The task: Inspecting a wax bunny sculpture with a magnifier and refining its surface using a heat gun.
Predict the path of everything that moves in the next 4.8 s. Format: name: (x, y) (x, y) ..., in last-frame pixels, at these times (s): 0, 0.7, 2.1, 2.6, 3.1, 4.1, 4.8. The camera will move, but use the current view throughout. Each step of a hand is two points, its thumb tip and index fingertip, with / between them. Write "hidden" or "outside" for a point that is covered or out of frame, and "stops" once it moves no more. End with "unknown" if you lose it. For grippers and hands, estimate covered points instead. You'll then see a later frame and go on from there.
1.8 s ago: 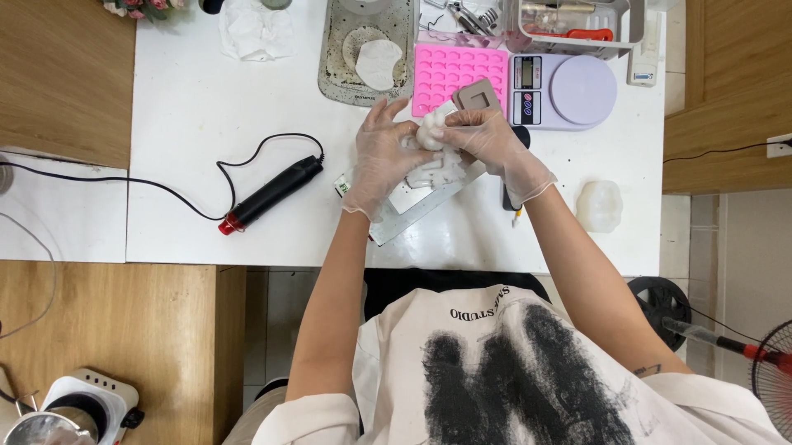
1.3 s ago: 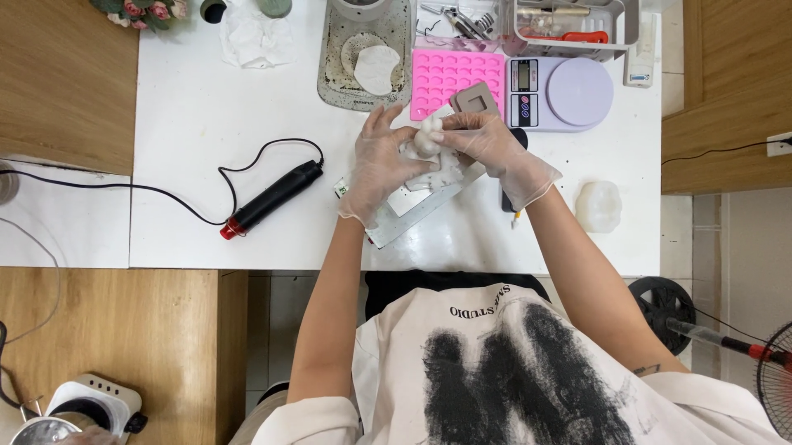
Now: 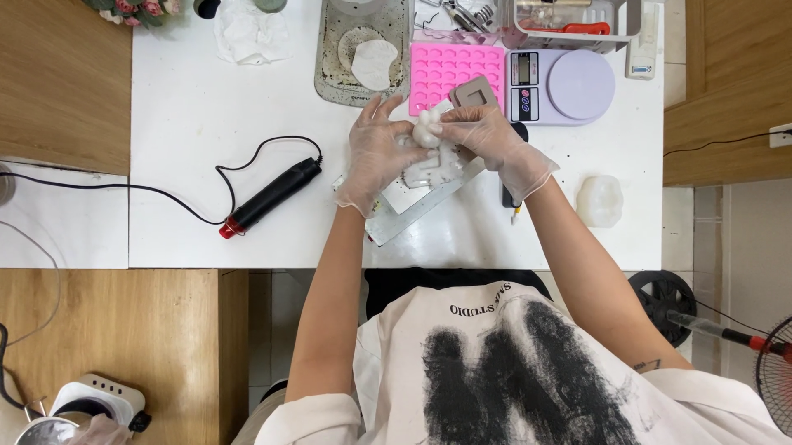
black heat gun with red nozzle: (272, 195) (272, 195) (272, 195) (272, 195) (272, 195) (264, 123) outside
left hand: (434, 161)/(422, 139) (435, 163)/(423, 138) (420, 190)/(404, 119) (433, 204)/(412, 128) (430, 167)/(416, 126) (284, 158)/(256, 135) (460, 27)/outside
right hand: (435, 129)/(439, 126) (435, 127)/(436, 127) (446, 125)/(443, 118) (465, 127)/(458, 119) (473, 126)/(465, 116) (536, 80)/(526, 76) outside

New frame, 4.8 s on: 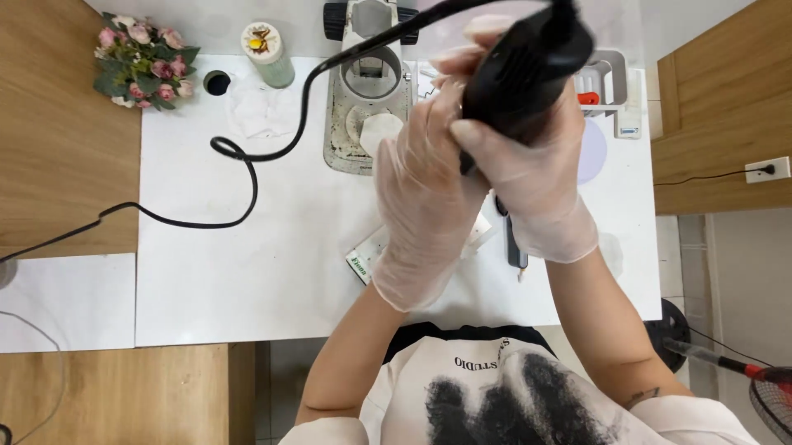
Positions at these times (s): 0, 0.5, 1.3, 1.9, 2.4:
black heat gun with red nozzle: (517, 84) (508, 40) (477, 99) (471, 110) (465, 109)
white wax bunny sculpture: (436, 216) (436, 216) (421, 218) (427, 231) (423, 223)
left hand: (476, 137)/(458, 82) (404, 225)/(372, 181) (440, 250)/(410, 212) (443, 259)/(416, 230) (441, 249)/(419, 222)
right hand: (452, 128)/(486, 46) (537, 56)/(508, 64) (527, 64)/(510, 57) (515, 65)/(486, 94) (503, 64)/(482, 101)

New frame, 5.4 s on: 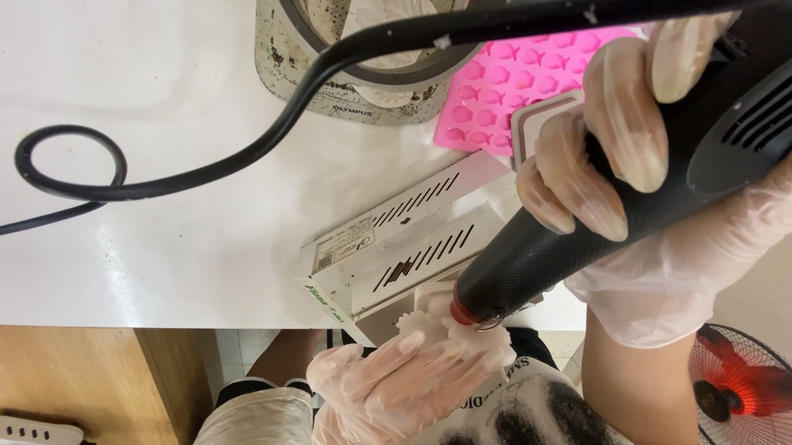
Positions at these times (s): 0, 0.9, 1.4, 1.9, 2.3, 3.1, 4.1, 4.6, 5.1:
black heat gun with red nozzle: (643, 185) (656, 186) (675, 199) (719, 174) (484, 161) (386, 25) (403, 23) stops
white wax bunny sculpture: hidden hidden hidden (475, 328) (469, 329) (466, 325) (471, 309) (482, 308) (475, 285)
right hand: outside/(663, 157) outside/(688, 161) outside/(714, 141) (750, 215)/(669, 151) (384, 259)/(388, 192) (281, 113)/(273, 42) (514, 190)/(522, 147) (503, 339)/(533, 275) (481, 298)/(488, 255)

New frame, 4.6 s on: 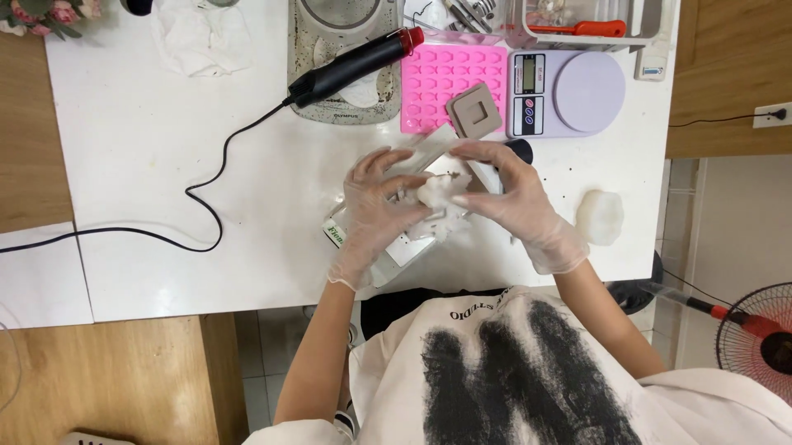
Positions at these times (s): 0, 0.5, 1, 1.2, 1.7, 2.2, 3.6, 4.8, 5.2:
black handheld magnifier: (520, 167) (520, 167) (515, 176) (513, 172) (523, 170) (475, 129) (459, 145) (453, 133) (452, 132)
white wax bunny sculpture: (441, 197) (437, 195) (438, 194) (439, 194) (440, 192) (441, 192) (438, 188) (428, 170) (428, 167)
left hand: (438, 217)/(426, 184) (437, 211)/(426, 187) (436, 214)/(424, 192) (435, 213)/(423, 192) (433, 211)/(422, 189) (435, 209)/(425, 185) (441, 212)/(425, 184) (434, 193)/(414, 168) (435, 195)/(410, 158)
right hand: (457, 203)/(457, 149) (439, 193)/(437, 168) (510, 190)/(535, 178) (502, 187)/(523, 186) (516, 184)/(527, 183) (483, 152)/(490, 118) (467, 171)/(463, 137) (465, 163)/(460, 128) (464, 162)/(459, 126)

